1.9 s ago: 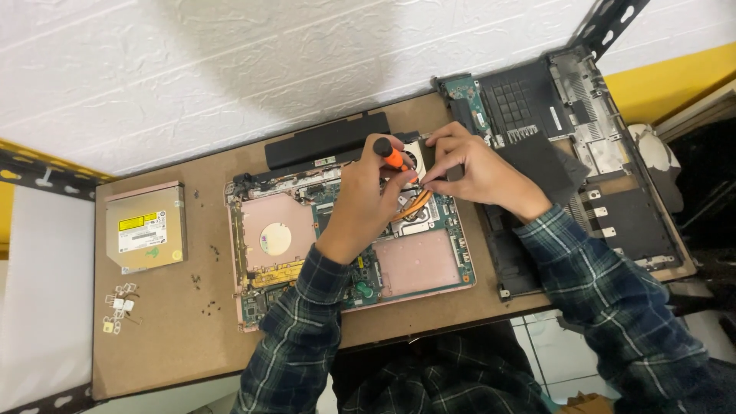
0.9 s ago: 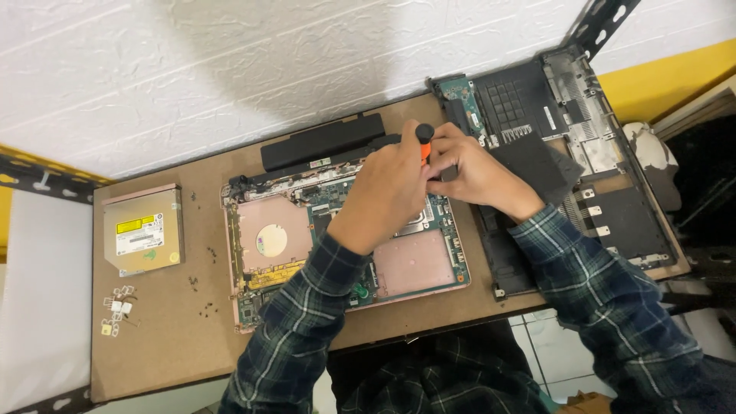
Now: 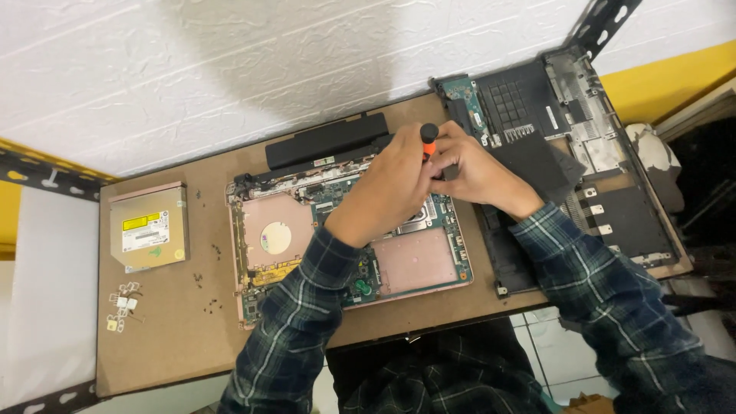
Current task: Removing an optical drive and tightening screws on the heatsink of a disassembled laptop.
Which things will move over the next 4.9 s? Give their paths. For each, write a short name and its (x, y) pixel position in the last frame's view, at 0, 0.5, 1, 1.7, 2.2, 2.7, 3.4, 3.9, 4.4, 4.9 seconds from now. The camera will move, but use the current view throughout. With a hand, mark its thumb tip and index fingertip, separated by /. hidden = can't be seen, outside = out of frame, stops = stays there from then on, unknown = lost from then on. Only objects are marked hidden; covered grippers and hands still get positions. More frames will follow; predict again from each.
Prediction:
orange screwdriver with black cap: (429, 151) (420, 155) (454, 173) (412, 156) (392, 139) (398, 146) (403, 146) (423, 146) (435, 147) (435, 161)
left hand: (430, 165)/(431, 148) (452, 157)/(420, 155) (433, 204)/(464, 150) (439, 163)/(413, 155) (416, 155)/(403, 145) (413, 160)/(406, 148) (419, 162)/(410, 148) (444, 163)/(419, 154) (450, 159)/(435, 142) (425, 168)/(445, 148)

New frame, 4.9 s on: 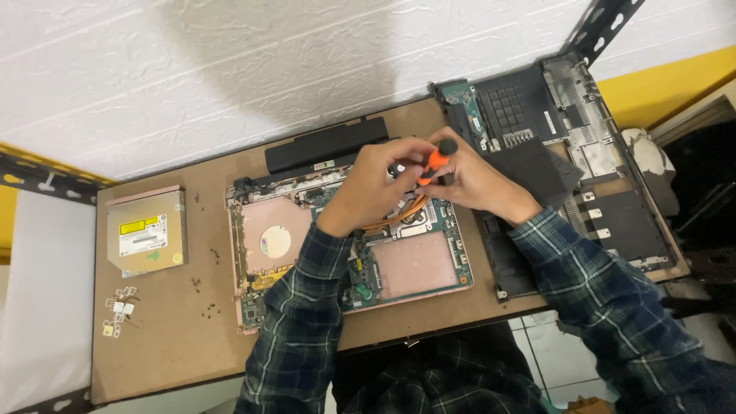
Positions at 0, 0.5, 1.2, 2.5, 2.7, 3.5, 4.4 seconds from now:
orange screwdriver with black cap: (435, 164) (412, 153) (400, 150) (400, 157) (413, 160) (399, 152) (407, 156)
left hand: (425, 171)/(444, 151) (430, 173)/(414, 158) (424, 164)/(407, 151) (421, 172)/(413, 145) (427, 174)/(416, 156) (416, 166)/(411, 142) (421, 169)/(419, 145)

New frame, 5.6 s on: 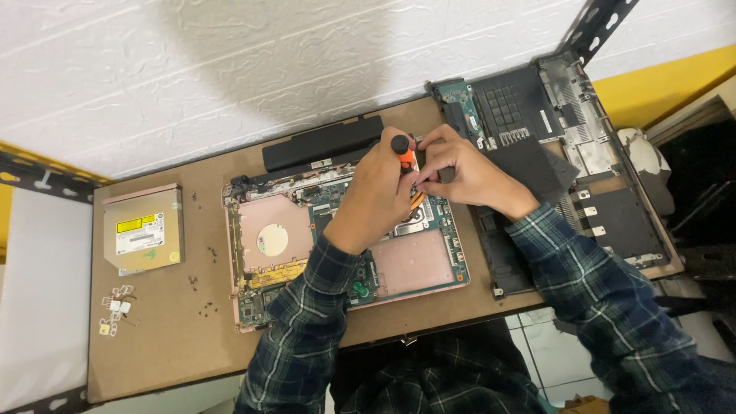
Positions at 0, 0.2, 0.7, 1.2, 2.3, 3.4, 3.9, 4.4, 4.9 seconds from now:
orange screwdriver with black cap: (406, 159) (398, 156) (394, 155) (400, 158) (386, 157) (401, 164) (398, 161) (397, 159) (404, 161)
left hand: (414, 175)/(412, 148) (412, 169)/(406, 146) (410, 166)/(401, 146) (411, 174)/(406, 150) (402, 168)/(393, 150) (418, 175)/(414, 163) (413, 167)/(411, 154) stops

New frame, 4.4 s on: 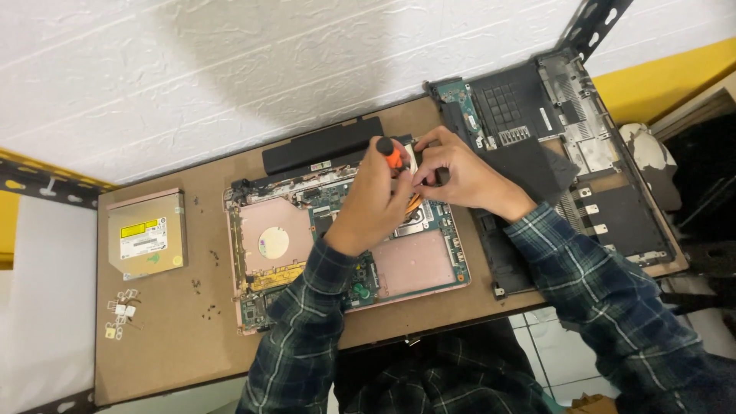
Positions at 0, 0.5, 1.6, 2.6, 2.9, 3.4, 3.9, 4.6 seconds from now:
left hand: (413, 169)/(404, 155) (422, 167)/(409, 155) (414, 171)/(407, 145) (410, 176)/(415, 146) (410, 178)/(412, 150) (396, 169)/(389, 142) (406, 171)/(397, 145) (410, 174)/(412, 155)
right hand: (418, 192)/(417, 189) (418, 193)/(416, 187) (416, 193)/(415, 188) (418, 192)/(414, 188) (417, 194)/(414, 189) (420, 193)/(414, 189) (420, 193)/(414, 189) (420, 150)/(402, 119)

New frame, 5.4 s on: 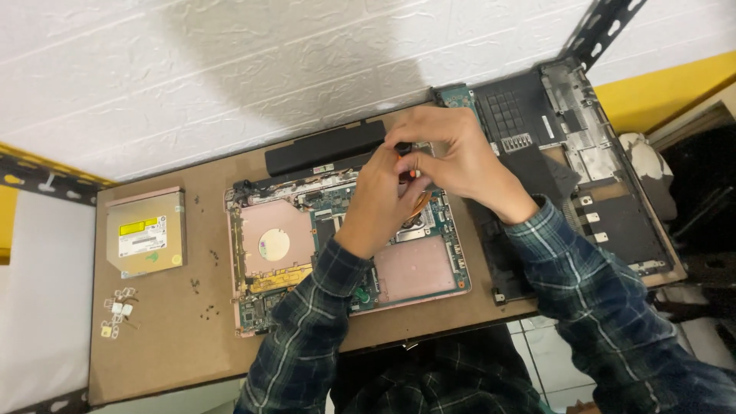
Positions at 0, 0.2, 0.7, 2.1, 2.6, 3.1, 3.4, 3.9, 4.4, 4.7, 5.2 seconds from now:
right hand: (387, 167)/(382, 147) (386, 171)/(383, 146) (392, 175)/(384, 149) (398, 182)/(391, 158) (395, 183)/(395, 161) (396, 190)/(393, 162) (397, 171)/(390, 155) (401, 168)/(391, 153) (399, 170)/(391, 160) (403, 168)/(388, 153) (407, 169)/(391, 150)

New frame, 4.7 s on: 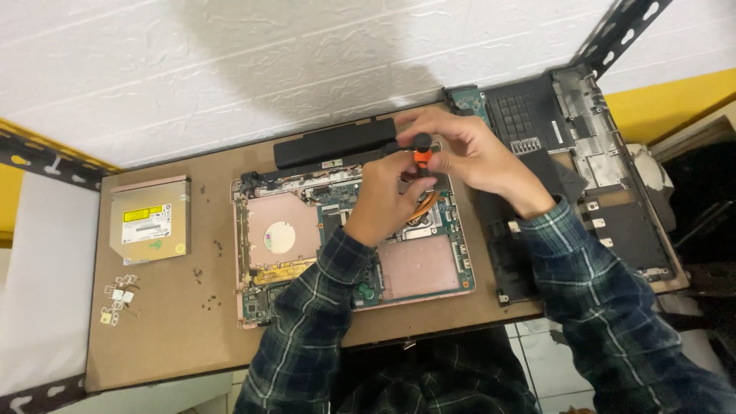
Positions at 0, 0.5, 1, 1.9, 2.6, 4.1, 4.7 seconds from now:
right hand: (420, 163)/(404, 148) (423, 165)/(407, 146) (421, 162)/(403, 150) (413, 175)/(407, 152) (413, 163)/(397, 147) (406, 171)/(399, 149) (416, 160)/(395, 151)

